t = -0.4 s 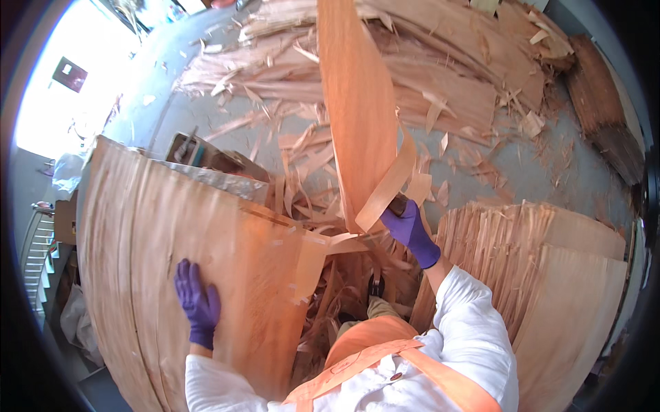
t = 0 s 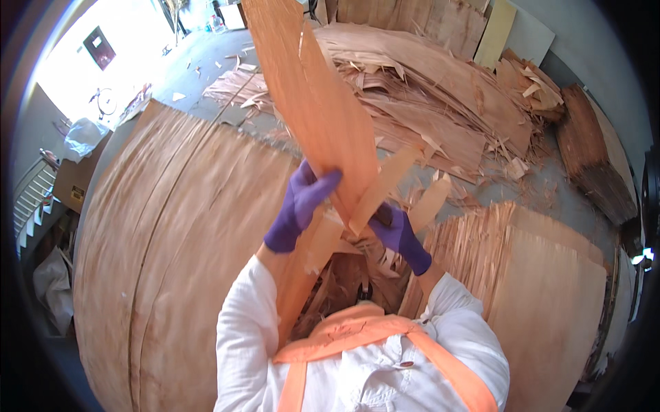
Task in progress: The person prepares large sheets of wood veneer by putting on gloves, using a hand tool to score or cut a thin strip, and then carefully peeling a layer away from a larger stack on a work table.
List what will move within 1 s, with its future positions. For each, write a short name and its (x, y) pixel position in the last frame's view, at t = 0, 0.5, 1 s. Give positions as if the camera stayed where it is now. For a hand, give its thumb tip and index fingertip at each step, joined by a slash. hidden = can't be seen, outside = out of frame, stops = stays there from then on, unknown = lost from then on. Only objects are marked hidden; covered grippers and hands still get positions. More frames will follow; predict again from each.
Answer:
long wood veneer strip: (322, 108) (284, 153) (250, 114)
wooden-handled cutting knife: (384, 216) (472, 181) (355, 187)
left hand: (327, 175)/(325, 154) (289, 169)/(291, 168) (209, 110)/(212, 103)
right hand: (370, 216)/(368, 203) (476, 166)/(469, 155) (350, 191)/(334, 180)

